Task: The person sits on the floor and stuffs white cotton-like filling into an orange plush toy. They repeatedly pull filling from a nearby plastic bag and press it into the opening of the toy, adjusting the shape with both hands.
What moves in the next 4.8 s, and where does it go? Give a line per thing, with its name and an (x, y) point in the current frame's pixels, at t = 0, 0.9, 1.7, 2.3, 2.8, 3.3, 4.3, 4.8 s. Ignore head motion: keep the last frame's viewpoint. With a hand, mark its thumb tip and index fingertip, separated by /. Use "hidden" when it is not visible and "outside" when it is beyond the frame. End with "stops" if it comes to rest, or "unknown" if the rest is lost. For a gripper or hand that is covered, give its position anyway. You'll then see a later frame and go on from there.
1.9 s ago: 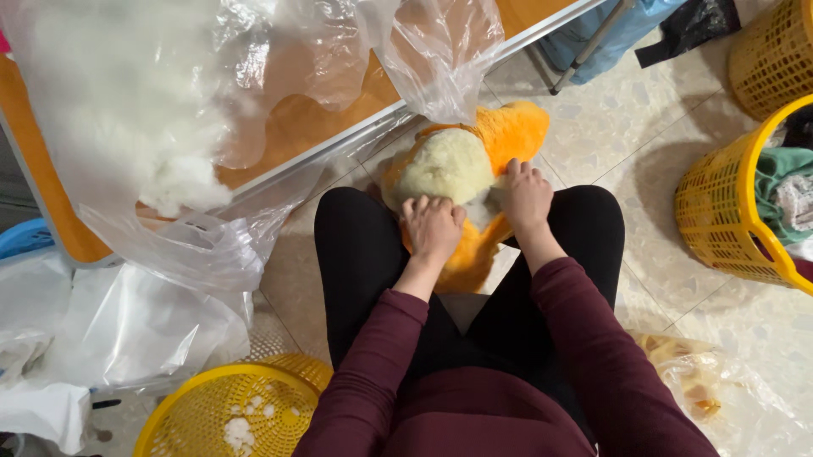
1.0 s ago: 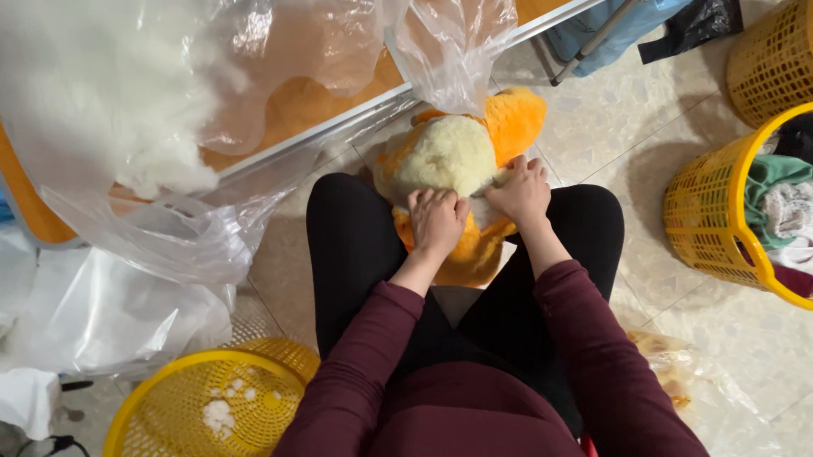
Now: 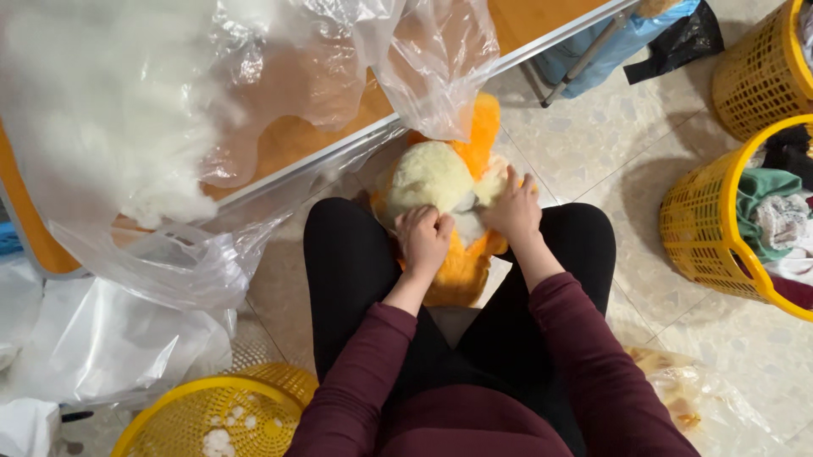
orange and cream plush toy: (450, 201) (480, 194) (456, 191) (463, 193) stops
left hand: (448, 215)/(439, 229) (459, 223)/(451, 233) (419, 210)/(417, 231) (423, 208)/(420, 230) (443, 213)/(434, 229) (451, 227)/(438, 241) stops
right hand: (481, 212)/(512, 173) (518, 194)/(512, 171) (510, 174)/(504, 182) (557, 192)/(559, 163) (479, 215)/(497, 185) (467, 214)/(472, 174) (472, 186)/(465, 164) (470, 221)/(493, 164)

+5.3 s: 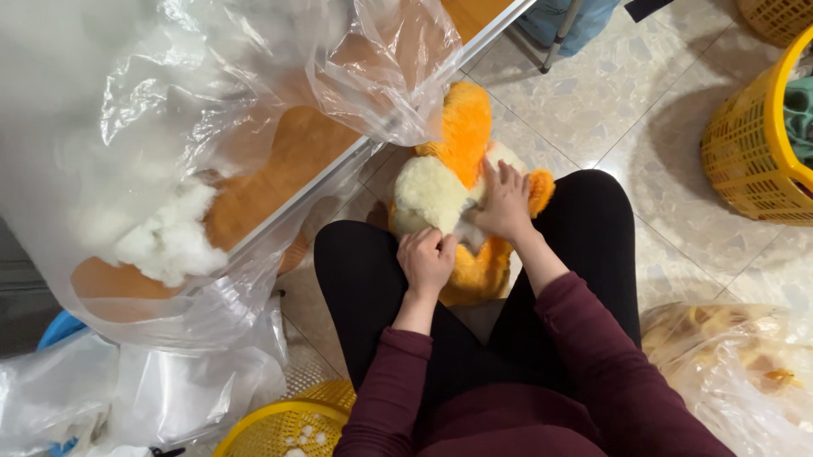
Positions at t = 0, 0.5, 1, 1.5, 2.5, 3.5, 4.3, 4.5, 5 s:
left hand: (446, 233)/(440, 250) (441, 230)/(435, 247) (436, 227)/(430, 245) (431, 225)/(428, 244) (442, 227)/(439, 218) (475, 241)/(481, 217) (461, 255)/(464, 235) (477, 249)/(487, 225) (467, 253)/(474, 245)
right hand: (472, 214)/(484, 160) (485, 214)/(490, 156) (477, 222)/(486, 169) (490, 254)/(485, 244) (488, 210)/(484, 207) (485, 220)/(477, 192) (480, 230)/(469, 196) (481, 225)/(468, 200) (486, 223)/(472, 200)

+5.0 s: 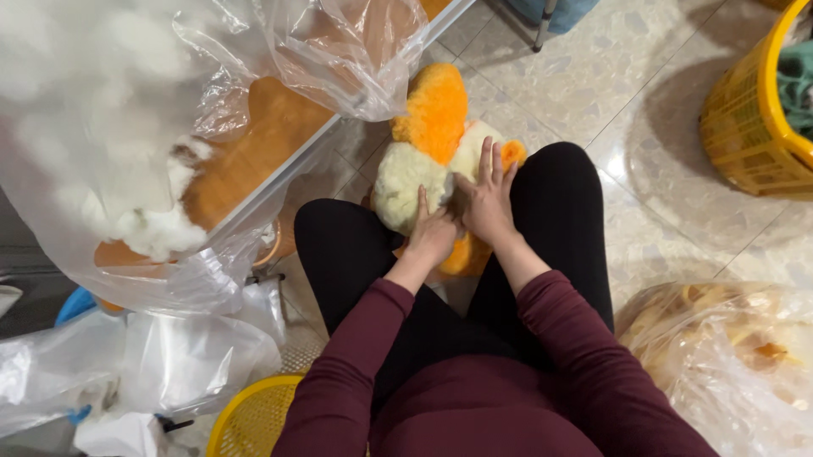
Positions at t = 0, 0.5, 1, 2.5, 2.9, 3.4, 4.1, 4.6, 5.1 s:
tuft of white stuffing: hidden hidden hidden hidden hidden hidden (155, 230) (154, 236) (225, 159)
left hand: (450, 230)/(459, 223) (444, 266)/(460, 225) (457, 222)/(457, 212) (436, 154)/(433, 135) (426, 203)/(395, 169) (405, 188)/(404, 177) (409, 186)/(395, 173) (165, 193)/(149, 233) (261, 143)/(241, 143)
right hand: (468, 200)/(454, 177) (473, 201)/(455, 177) (460, 203)/(454, 174) (465, 207)/(456, 179) (468, 199)/(462, 168) (464, 202)/(457, 172) (455, 206)/(445, 177) stops

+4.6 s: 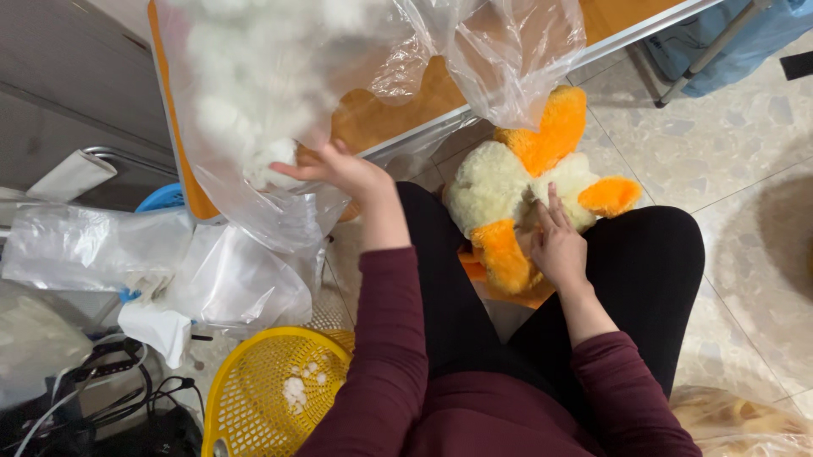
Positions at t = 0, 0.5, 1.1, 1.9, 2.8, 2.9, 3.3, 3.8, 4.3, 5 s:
tuft of white stuffing: (274, 166) (350, 118) (507, 188) hidden hidden hidden hidden hidden hidden hidden
tuft of white stuffing: hidden hidden hidden hidden hidden hidden (292, 130) (292, 130) (292, 130) (345, 114)
left hand: (310, 132)/(273, 162) (394, 115)/(370, 108) (514, 222)/(513, 201) (531, 228)/(539, 217) (529, 229)/(546, 195) (538, 222)/(541, 185) (513, 218)/(530, 200) (507, 224)/(529, 194) (440, 143)/(385, 124) (346, 120)/(340, 103)
right hand: (542, 235)/(539, 203) (540, 236)/(538, 203) (551, 235)/(554, 200) (547, 235)/(555, 195) (548, 240)/(552, 198) (546, 239)/(550, 201) (547, 242)/(552, 200) (534, 238)/(546, 201) (538, 236)/(542, 196) (537, 239)/(540, 199)

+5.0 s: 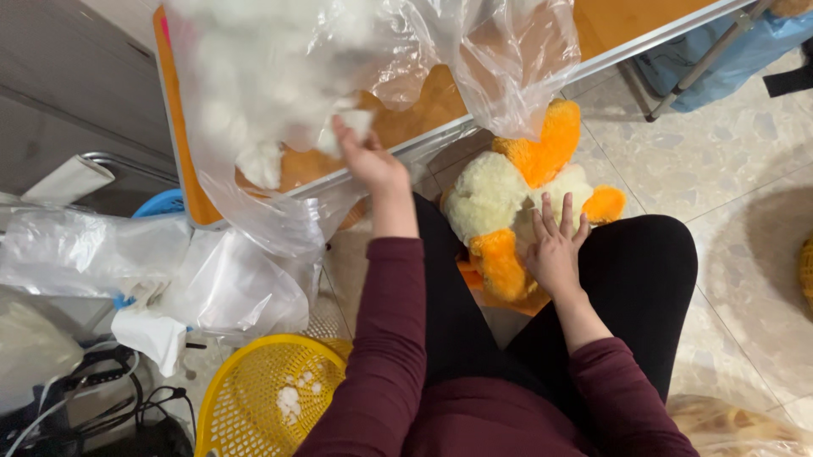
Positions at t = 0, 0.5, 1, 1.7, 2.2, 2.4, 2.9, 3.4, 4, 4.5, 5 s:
orange and cream plush toy: (526, 201) (533, 202) (529, 203) (531, 202) (532, 203) (532, 202) (531, 203) (531, 202) (528, 204) (489, 186) (486, 206)
tuft of white stuffing: (344, 129) (484, 194) hidden hidden hidden hidden hidden hidden hidden hidden hidden
left hand: (346, 135)/(339, 119) (501, 232)/(499, 199) (532, 254)/(532, 250) (518, 217)/(497, 166) (518, 227)/(509, 175) (530, 237)/(526, 182) (509, 187)/(498, 149) (512, 205)/(506, 163) (507, 234)/(498, 186) (468, 202)/(476, 150) (476, 232)/(467, 184)
right hand: (533, 249)/(535, 210) (540, 251)/(541, 213) (544, 251)/(542, 213) (533, 253)/(539, 215) (536, 256)/(543, 216) (535, 251)/(544, 213) (530, 259)/(526, 218) (529, 260)/(529, 216) (528, 256)/(533, 218) (481, 228)/(506, 194) (484, 257)/(502, 215)

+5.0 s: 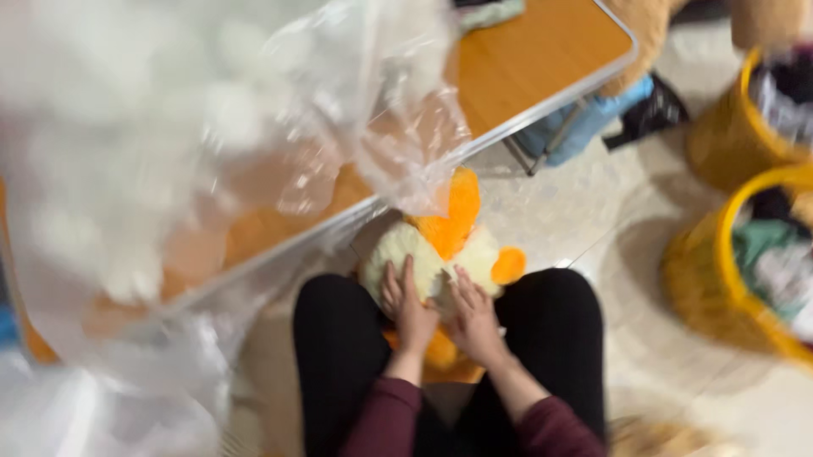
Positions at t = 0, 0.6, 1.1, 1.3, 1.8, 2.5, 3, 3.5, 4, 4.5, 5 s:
orange and cream plush toy: (434, 269) (472, 258) (465, 257) (466, 258) (463, 255) (468, 256) (465, 257) (467, 260) (455, 265) (468, 265) (475, 267)
tuft of white stuffing: hidden hidden hidden hidden (253, 220) (302, 219) (330, 199) (463, 281) (458, 273) (461, 290) hidden
left hand: (432, 296)/(411, 253) (462, 292)/(445, 252) (341, 259)/(284, 245) (228, 229)/(210, 215) (296, 225)/(302, 217) (351, 227)/(291, 232) (349, 220)/(327, 206) (461, 292)/(459, 271) (452, 268)/(438, 237) (449, 303)/(427, 259) (448, 252)/(461, 212)
right hand: (447, 320)/(453, 275) (488, 311)/(488, 269) (490, 307)/(477, 268) (491, 308)/(476, 268) (488, 306)/(475, 266) (488, 307)/(475, 266) (486, 306)/(472, 264) (479, 312)/(473, 266) (480, 320)/(463, 275) (492, 313)/(483, 260) (492, 321)/(490, 260)

